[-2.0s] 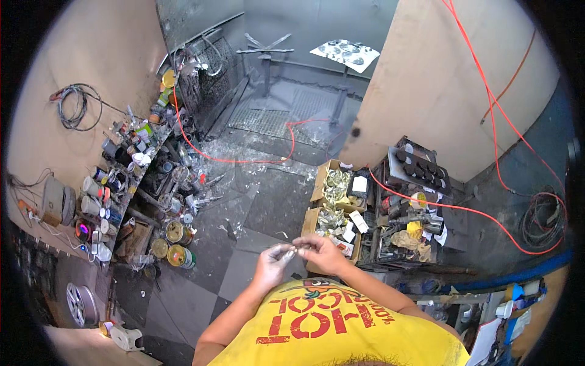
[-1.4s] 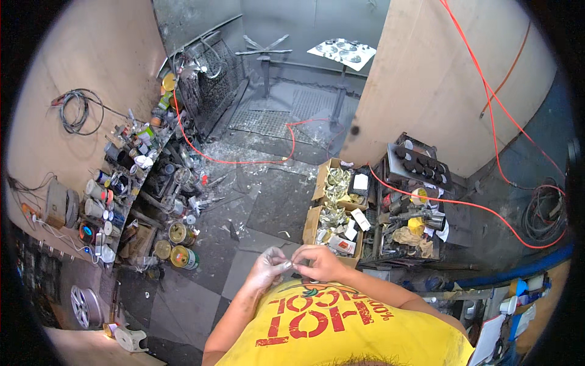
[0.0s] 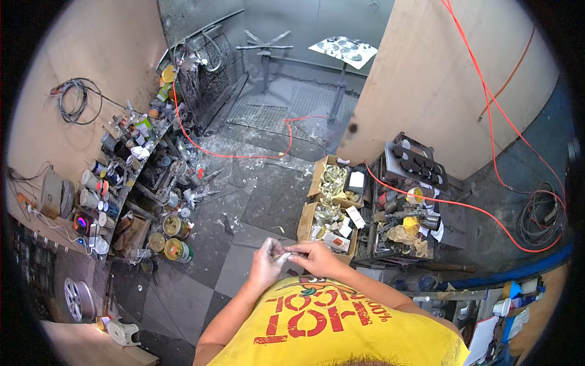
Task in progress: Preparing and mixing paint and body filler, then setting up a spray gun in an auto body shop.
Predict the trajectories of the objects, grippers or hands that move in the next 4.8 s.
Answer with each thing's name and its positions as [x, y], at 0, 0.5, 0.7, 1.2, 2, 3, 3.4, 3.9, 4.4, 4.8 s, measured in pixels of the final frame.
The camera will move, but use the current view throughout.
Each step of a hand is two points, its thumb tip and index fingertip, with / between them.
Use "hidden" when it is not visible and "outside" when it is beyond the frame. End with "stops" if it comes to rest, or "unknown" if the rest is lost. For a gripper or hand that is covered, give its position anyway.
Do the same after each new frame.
beige mesh strainer cloth: [285, 254] [260, 253] [277, 250] [272, 241] [237, 227] [222, 138] [210, 111] [197, 95] [191, 85] [196, 52]
left hand: [288, 253]/[280, 251] [255, 249]/[255, 246] [274, 252]/[275, 248] [257, 239]/[255, 240] [229, 212]/[235, 213] [219, 137]/[221, 139] [195, 119]/[196, 119] [192, 91]/[191, 90] [183, 82]/[185, 82] [188, 54]/[190, 54]
right hand: [292, 259]/[291, 252] [288, 257]/[286, 250] [280, 255]/[278, 257] [287, 242]/[290, 250] [249, 230]/[250, 230] [223, 139]/[225, 140] [213, 105]/[216, 108] [206, 85]/[204, 89] [197, 78]/[197, 81] [197, 43]/[198, 45]

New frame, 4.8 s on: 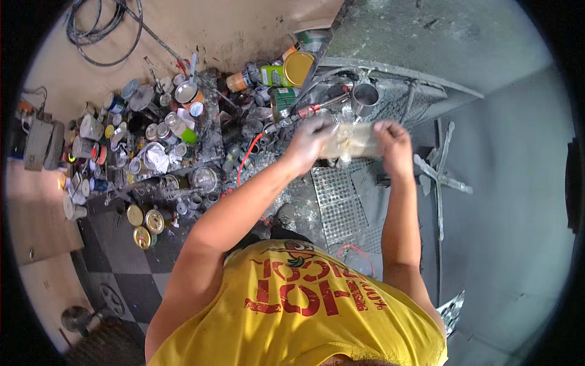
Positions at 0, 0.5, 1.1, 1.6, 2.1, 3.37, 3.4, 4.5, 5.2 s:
beige mesh strainer cloth: [352, 141] [370, 98] stops
green-labelled rectangular metal can: [180, 128] [180, 128] [180, 128] [180, 128] [180, 128] [180, 128] [180, 128] [180, 128] [200, 119]
left hand: [335, 129]/[339, 130] [333, 132]/[332, 129] [237, 220]/[238, 214] [191, 250]/[191, 248] [157, 246]/[156, 243] [282, 132]/[281, 112] [283, 132]/[282, 112] [216, 239]/[214, 235] [173, 254]/[171, 250]
right hand: [376, 125]/[374, 129] [383, 106]/[380, 104] [291, 228]/[290, 221] [189, 149]/[206, 129] [182, 139]/[197, 116] [358, 107]/[384, 97] [356, 108]/[387, 95] [206, 142]/[219, 124] [211, 119]/[219, 108]

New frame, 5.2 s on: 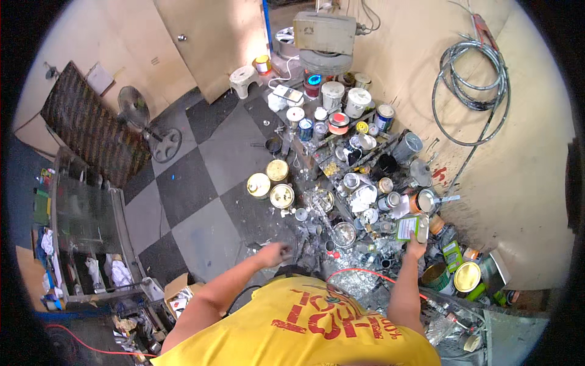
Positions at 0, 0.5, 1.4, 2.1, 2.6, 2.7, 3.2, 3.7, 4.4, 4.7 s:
green-labelled rectangular metal can: [412, 228] [424, 303] outside outside [476, 365] stops
left hand: [290, 257]/[290, 249] [420, 288]/[426, 284] [459, 348]/[477, 343] [463, 346]/[473, 336] [440, 357]/[467, 337] stops
right hand: [412, 232]/[420, 233] [414, 306]/[427, 302] outside outside [464, 365]/[477, 364] [466, 364]/[478, 363] [467, 363]/[481, 360] stops

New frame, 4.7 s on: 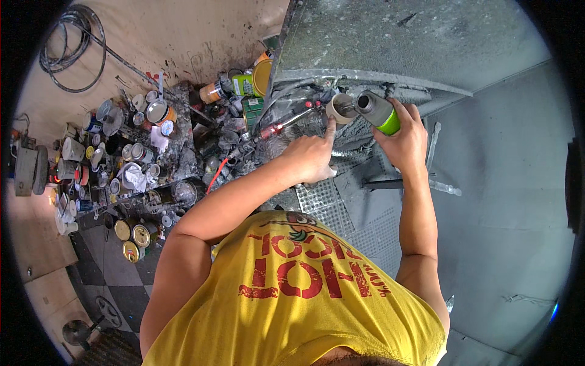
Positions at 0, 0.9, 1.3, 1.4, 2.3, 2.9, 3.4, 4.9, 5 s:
green-labelled rectangular metal can: [381, 120] [384, 139] [332, 182] [300, 192] [159, 144] stops
small dark green round can: [154, 171] [154, 171] [154, 171] [154, 171] [154, 171] [168, 167] [161, 172] [372, 110] [373, 109]
left hand: [331, 174]/[326, 118] [324, 165]/[326, 121] [312, 168]/[314, 146] [284, 185]/[285, 164] [177, 289]/[181, 287] [164, 293]/[163, 290] [146, 230]/[143, 220] [233, 205]/[229, 192] [232, 207]/[227, 194]

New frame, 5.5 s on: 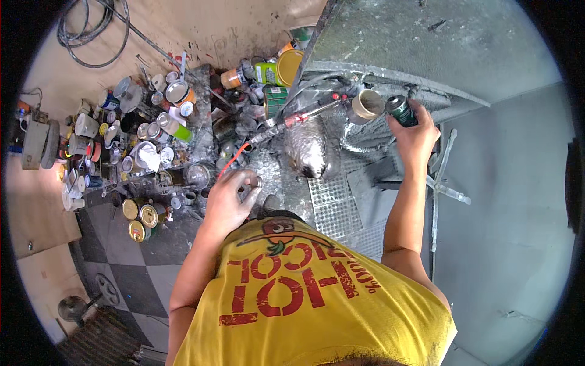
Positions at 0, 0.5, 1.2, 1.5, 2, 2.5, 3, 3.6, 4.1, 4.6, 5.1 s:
beige mesh strainer cloth: [369, 102] [369, 102] [369, 102] [369, 102] [369, 102] [369, 102] [369, 102] [404, 191] [367, 287] [304, 307] [297, 323]
small dark green round can: [401, 111] [280, 173] [173, 215] [173, 159] hidden hidden hidden hidden hidden hidden hidden
spray gun with cup: [330, 104] [330, 104] [330, 104] [330, 104] [330, 104] [330, 104] [347, 112] [363, 197] [332, 273] [272, 308] [269, 327]
red air hose: [233, 158] [233, 158] [233, 158] [233, 158] [233, 158] [251, 149] [261, 196] [277, 259] [258, 297] [248, 287] [250, 294]
left hand: [256, 191]/[252, 177] [261, 190]/[257, 173] [179, 222]/[172, 209] [170, 255]/[164, 244] [179, 257]/[179, 249] [254, 148]/[249, 131] [284, 137]/[280, 137] [286, 230]/[290, 214] [236, 267]/[242, 262] [272, 277]/[275, 274] [268, 299]/[267, 297]
right hand: [393, 119]/[410, 103] [286, 185]/[291, 157] [193, 223]/[187, 202] [177, 165]/[183, 151] [186, 168]/[198, 148] [292, 148]/[303, 138] [332, 109]/[343, 112] [353, 190]/[358, 188] [328, 263]/[334, 259] [267, 298]/[277, 295] [265, 320]/[272, 316]

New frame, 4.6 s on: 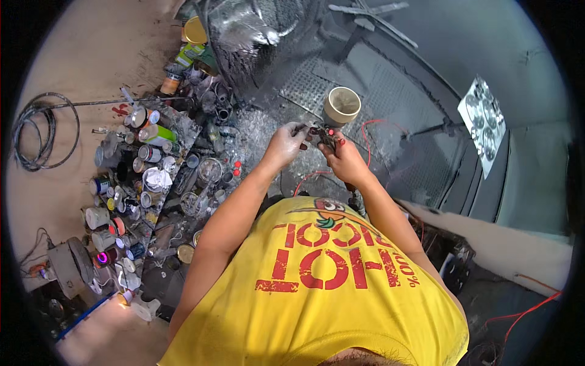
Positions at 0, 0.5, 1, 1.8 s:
beige mesh strainer cloth: [344, 102] [363, 142] [366, 158] [381, 132]
spray gun with cup: [327, 137] [351, 174] [358, 188] [374, 166]
red air hose: [309, 178] [321, 189] [324, 207] [383, 225]
left hand: [307, 130]/[310, 130] [331, 166]/[330, 167] [336, 181]/[335, 180] [362, 183]/[363, 171]
right hand: [322, 147]/[327, 140] [347, 183]/[349, 174] [354, 198]/[356, 186] [358, 171]/[358, 159]

